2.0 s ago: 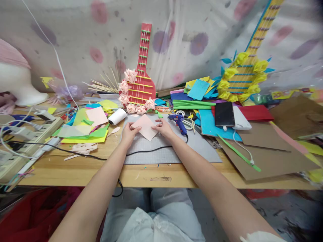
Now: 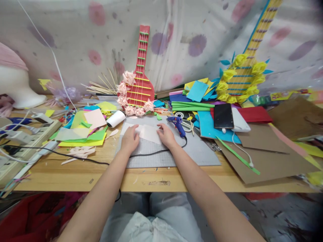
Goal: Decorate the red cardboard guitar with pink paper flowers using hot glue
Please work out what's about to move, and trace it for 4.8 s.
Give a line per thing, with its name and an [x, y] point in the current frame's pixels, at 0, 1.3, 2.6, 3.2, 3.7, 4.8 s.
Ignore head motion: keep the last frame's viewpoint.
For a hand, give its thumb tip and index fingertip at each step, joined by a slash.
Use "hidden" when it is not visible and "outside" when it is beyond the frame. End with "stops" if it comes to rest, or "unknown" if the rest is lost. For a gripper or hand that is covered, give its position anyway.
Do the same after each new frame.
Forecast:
small white cylindrical device: [116, 120] [116, 120] [109, 96] [110, 96] [112, 99] [112, 99]
left hand: [137, 134]/[139, 126] [140, 138]/[146, 125] [112, 98]/[105, 90] [115, 104]/[104, 90] [129, 112]/[123, 100] [141, 135]/[146, 132]
right hand: [158, 131]/[156, 126] [157, 138]/[153, 130] [154, 139]/[154, 129] [154, 139]/[154, 129] [157, 136]/[154, 127] [158, 132]/[157, 125]

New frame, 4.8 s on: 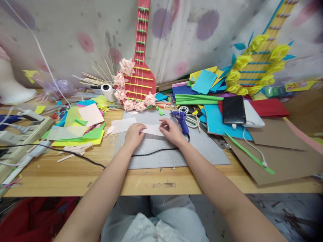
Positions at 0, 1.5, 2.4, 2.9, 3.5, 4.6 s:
left hand: [142, 132]/[147, 128] [142, 129]/[138, 121] [143, 130]/[140, 123] [143, 131]/[141, 124] [143, 132]/[141, 124] [149, 134]/[145, 131]
right hand: [160, 129]/[159, 121] [162, 130]/[163, 121] [163, 129]/[164, 121] [162, 127]/[165, 121] [162, 129]/[164, 123] [153, 131]/[162, 127]

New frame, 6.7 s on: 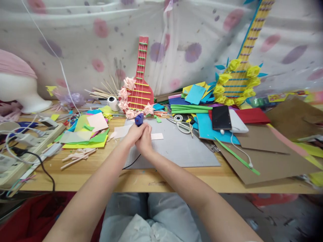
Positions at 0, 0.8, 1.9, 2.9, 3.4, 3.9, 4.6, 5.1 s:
blue hot glue gun: [139, 120] [107, 121] [105, 126] stops
flat pink paper square: [97, 122] [97, 122] [97, 122] [97, 122] [96, 120] [82, 101] [128, 132] [126, 134]
left hand: [147, 123]/[146, 125] [111, 125]/[108, 126] [129, 127]/[128, 122] [89, 118]/[84, 116] [95, 125]/[84, 117] [75, 100]/[73, 98] [127, 125]/[127, 117] [150, 143]/[147, 139]
right hand: [137, 132]/[140, 123] [159, 135]/[158, 129] [166, 132]/[165, 129] [163, 137]/[158, 130] [161, 136]/[159, 131] [162, 135]/[159, 130] [160, 137]/[158, 131] [155, 141]/[155, 129]

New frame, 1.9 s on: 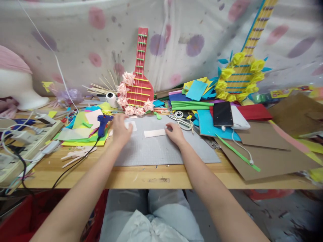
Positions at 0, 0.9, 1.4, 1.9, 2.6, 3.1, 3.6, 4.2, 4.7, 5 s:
pale pink creased paper piece: [155, 133] [152, 134] [152, 133] [152, 133] [152, 133] [151, 135] [150, 135] [150, 136] [149, 128] [148, 129]
flat pink paper square: [94, 118] [94, 118] [94, 116] [80, 96] [128, 130] [125, 131] stops
left hand: [128, 124]/[127, 118] [87, 115]/[82, 113] [94, 122]/[82, 114] [71, 96]/[70, 95] [126, 122]/[126, 114] [150, 141]/[147, 136] [148, 138]/[146, 134] [141, 132]/[144, 130] stops
right hand: [166, 129]/[165, 126] [163, 134]/[158, 127] [161, 133]/[159, 128] [162, 132]/[159, 127] [160, 134]/[158, 128] [155, 138]/[155, 126] [153, 139]/[151, 131] [158, 136]/[153, 133] [153, 137]/[148, 134] [155, 136]/[152, 136]

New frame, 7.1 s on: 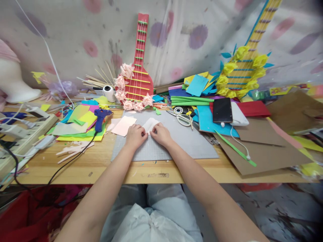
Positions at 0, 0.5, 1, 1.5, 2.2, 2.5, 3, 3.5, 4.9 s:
left hand: [147, 133]/[145, 136] [147, 134]/[147, 133] [150, 133]/[148, 132] [141, 131]/[145, 125] [141, 135]/[145, 124] [146, 135]/[146, 127] [146, 133]/[145, 127] [138, 136]/[147, 126] [144, 131]/[145, 126]
right hand: [151, 132]/[152, 133] [151, 131]/[152, 131] [153, 131]/[152, 128] [155, 131]/[152, 129] [155, 130]/[154, 126] [154, 130]/[156, 124] [150, 131]/[155, 121] [153, 127]/[157, 117] [150, 133]/[148, 125]

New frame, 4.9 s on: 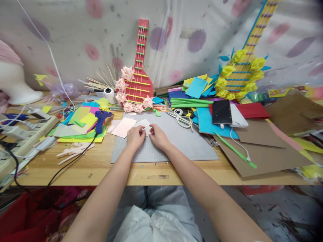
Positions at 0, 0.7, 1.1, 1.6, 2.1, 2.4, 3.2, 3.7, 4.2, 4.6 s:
left hand: [144, 132]/[145, 128] [145, 133]/[146, 131] [146, 133]/[146, 133] [144, 134]/[146, 133] [143, 134]/[147, 133] [147, 134]/[147, 133] [144, 133]/[144, 129] [142, 135]/[147, 127] [155, 127]/[153, 120] [143, 133]/[147, 130]
right hand: [150, 135]/[148, 126] [149, 134]/[147, 128] [148, 134]/[147, 129] [151, 134]/[147, 129] [153, 134]/[147, 128] [153, 133]/[148, 127] [154, 131]/[149, 124] [159, 129]/[156, 123] [164, 126]/[162, 121] [163, 125]/[162, 121]

